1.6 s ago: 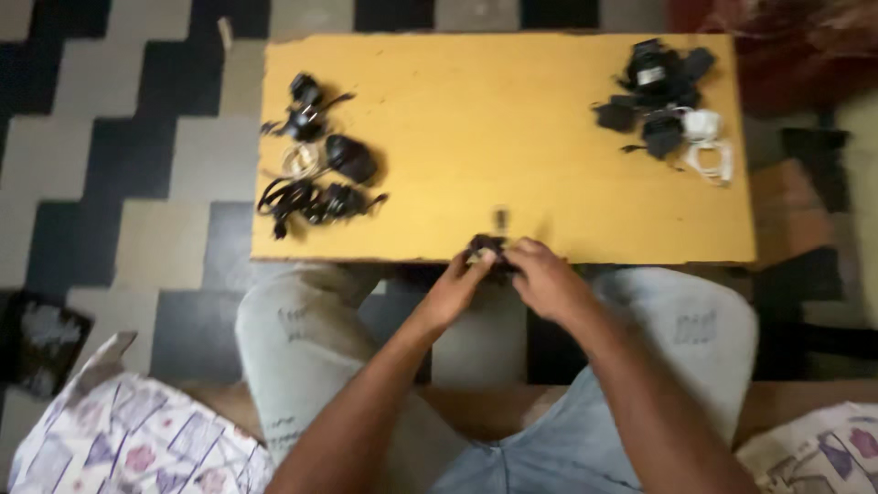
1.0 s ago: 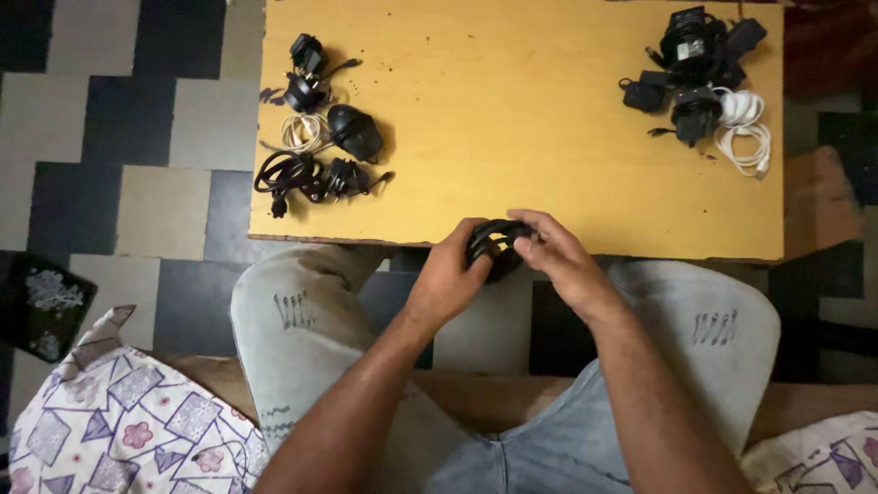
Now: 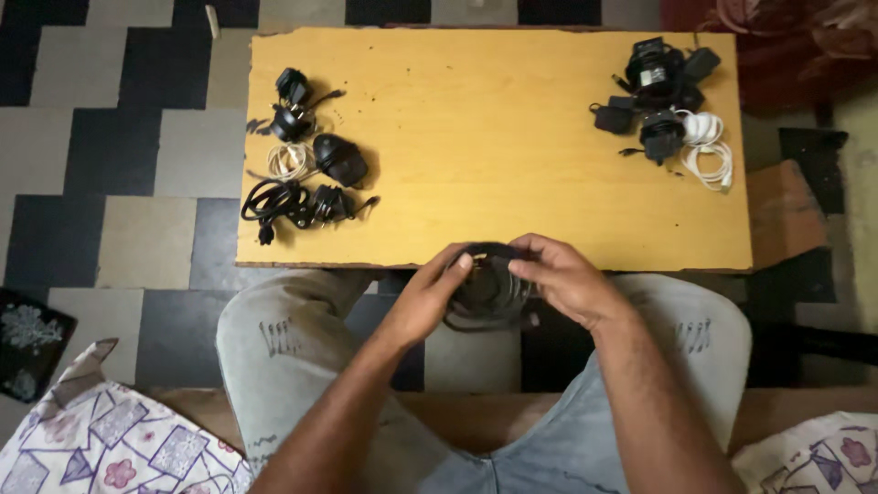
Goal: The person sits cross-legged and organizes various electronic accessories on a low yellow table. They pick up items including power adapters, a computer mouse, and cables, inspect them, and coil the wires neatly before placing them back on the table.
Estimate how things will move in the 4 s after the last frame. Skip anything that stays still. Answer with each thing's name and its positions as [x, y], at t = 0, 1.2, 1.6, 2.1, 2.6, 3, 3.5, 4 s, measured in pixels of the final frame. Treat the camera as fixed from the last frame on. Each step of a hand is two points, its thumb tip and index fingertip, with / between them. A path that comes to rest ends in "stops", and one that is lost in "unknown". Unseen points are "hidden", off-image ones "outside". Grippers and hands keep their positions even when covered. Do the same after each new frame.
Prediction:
thick black HDMI cable: [487, 281] [481, 285] [527, 290] [465, 282] [562, 246] [460, 311] [548, 247] [465, 313]
left hand: [464, 258]/[476, 250] [474, 289]/[480, 250] [507, 325]/[502, 313] [441, 254]/[459, 235] [520, 306]/[512, 306] [471, 299]/[448, 275] [518, 301]/[507, 297] [447, 256]/[436, 248]
right hand: [515, 264]/[508, 254] [492, 315]/[491, 321] [526, 302]/[523, 282] [495, 278]/[490, 301] [538, 266]/[534, 250] [483, 304]/[487, 328] [517, 267]/[524, 255] [485, 326]/[503, 353]

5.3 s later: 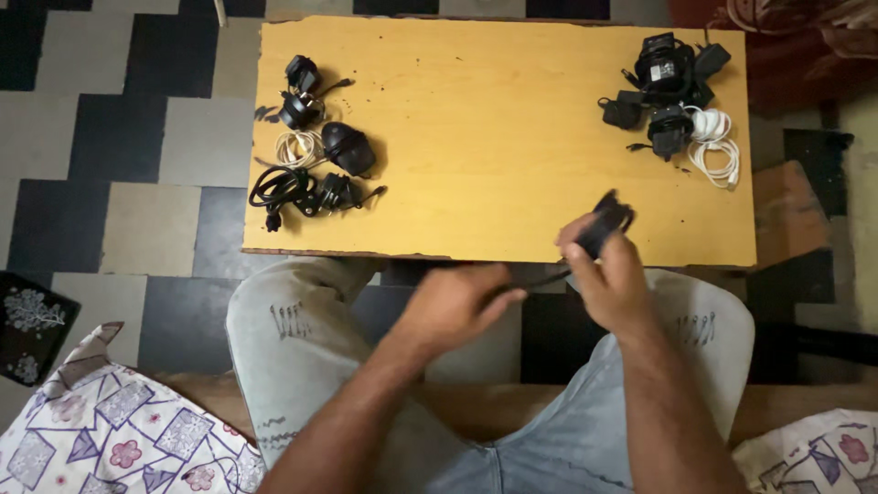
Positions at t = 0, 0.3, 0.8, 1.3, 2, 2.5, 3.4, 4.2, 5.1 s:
thick black HDMI cable: [598, 231] [496, 314] [555, 252] [531, 256] [536, 270] [523, 265] [520, 273] [524, 259] [512, 258]
left hand: [520, 300]/[496, 295] [492, 293]/[468, 283] [517, 289]/[529, 282] [524, 288]/[512, 257] [504, 281]/[487, 270] [502, 293]/[497, 271] [523, 299]/[514, 271] [512, 285]/[502, 250] [485, 251]/[491, 248]
right hand: [566, 244]/[564, 241] [503, 300]/[495, 334] [516, 282]/[525, 271] [548, 234]/[531, 250] [554, 240]/[549, 269] [509, 276]/[515, 270] [516, 280]/[515, 263] [530, 270]/[528, 240] [525, 252]/[518, 237]

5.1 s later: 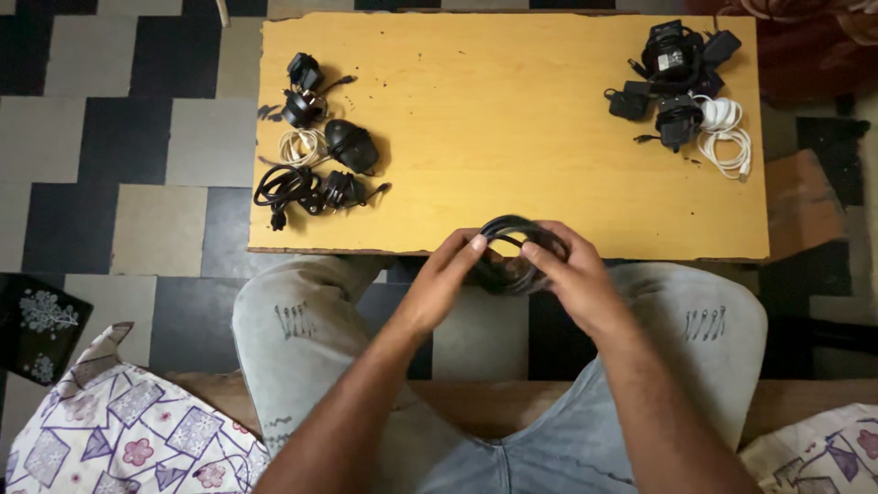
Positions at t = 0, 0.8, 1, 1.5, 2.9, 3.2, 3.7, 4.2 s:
thick black HDMI cable: [513, 254] [507, 282] [502, 287] [506, 275] [490, 263] [461, 241] [460, 210] [455, 215]
left hand: [485, 248]/[491, 244] [505, 275]/[501, 271] [504, 273]/[503, 270] [508, 272]/[505, 281] [480, 241]/[471, 217] [436, 215]/[442, 223] [459, 231]/[458, 217] [454, 230]/[447, 223]
right hand: [526, 248]/[519, 233] [517, 263]/[518, 212] [525, 264]/[523, 239] [574, 225]/[576, 209] [497, 270]/[511, 232] [492, 266]/[489, 253] [503, 255]/[502, 242] [479, 291]/[487, 287]

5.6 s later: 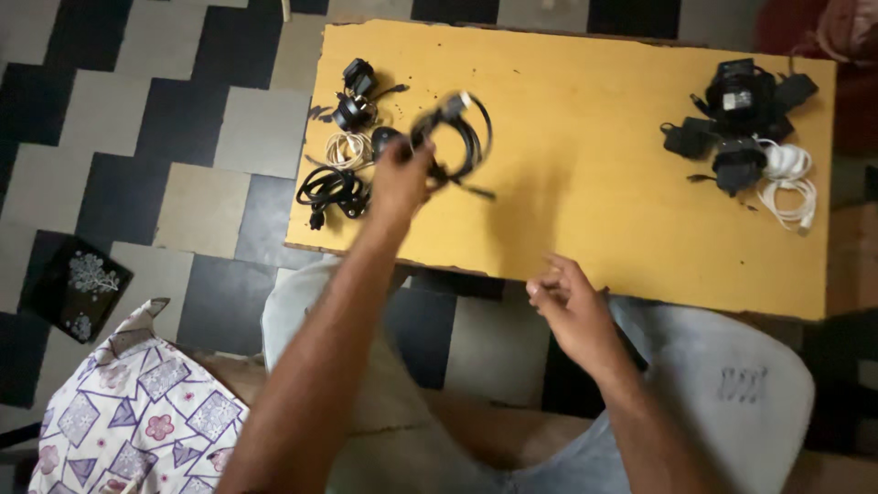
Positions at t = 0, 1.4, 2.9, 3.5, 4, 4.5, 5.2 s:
thick black HDMI cable: [450, 140] [393, 62] stops
black two-pin charger with thin cord: [687, 140] [758, 102] [577, 270] [773, 264] [586, 268] [565, 286] [553, 337]
left hand: [428, 148]/[422, 146] [668, 160]/[668, 118] [476, 252]/[473, 257] [377, 221]/[397, 226] [529, 316]/[521, 261] [548, 318]/[538, 252] [524, 276]/[520, 269]
right hand: [532, 289]/[543, 259] [583, 262]/[595, 247] [604, 243]/[600, 224] [833, 247]/[781, 234] [564, 279]/[585, 225] [539, 289]/[552, 249] [552, 297]/[552, 300]

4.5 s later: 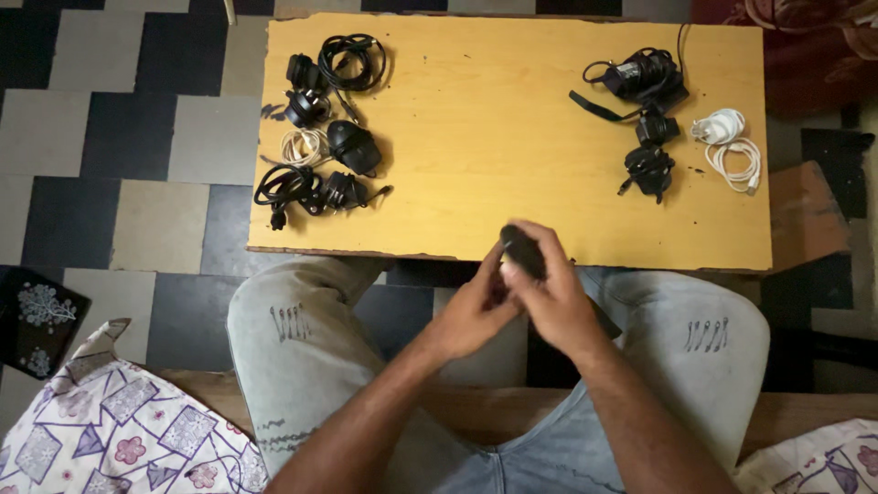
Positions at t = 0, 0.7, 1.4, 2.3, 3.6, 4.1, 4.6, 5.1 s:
black two-pin charger with thin cord: [521, 251] [514, 299] [509, 295] [526, 257] [509, 273] [524, 253] stops
left hand: [522, 299]/[508, 237] [494, 259]/[490, 253] [498, 274]/[490, 265] [518, 280]/[504, 270] [488, 256]/[488, 259] [512, 277]/[501, 249] [504, 275]/[506, 258] [514, 288]/[503, 282]
right hand: [511, 272]/[520, 232] [523, 278]/[525, 282] [512, 274]/[516, 274] [551, 237]/[519, 242] [528, 245]/[502, 256] [553, 232]/[529, 239] [553, 232]/[527, 240] [536, 231]/[533, 233]

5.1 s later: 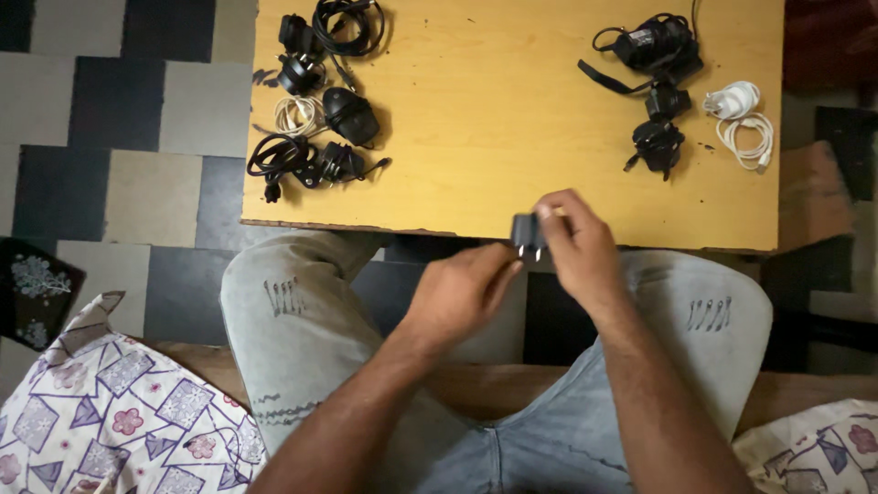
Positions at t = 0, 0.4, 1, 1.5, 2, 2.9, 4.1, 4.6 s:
black two-pin charger with thin cord: [530, 232] [514, 259] [503, 256] [502, 268] [521, 234] [534, 237] [514, 225] [481, 213]
left hand: [520, 267]/[508, 261] [496, 236]/[496, 242] [466, 209]/[471, 215] [492, 232]/[494, 238] [499, 247]/[506, 224] [501, 247]/[510, 226] [504, 247]/[515, 247] [469, 220]/[468, 227]
right hand: [543, 210]/[540, 211] [523, 239]/[512, 242] [516, 237]/[503, 242] [515, 243]/[505, 234] [545, 211]/[527, 216] [566, 213]/[536, 215] [532, 213]/[530, 208] [515, 224]/[516, 208]

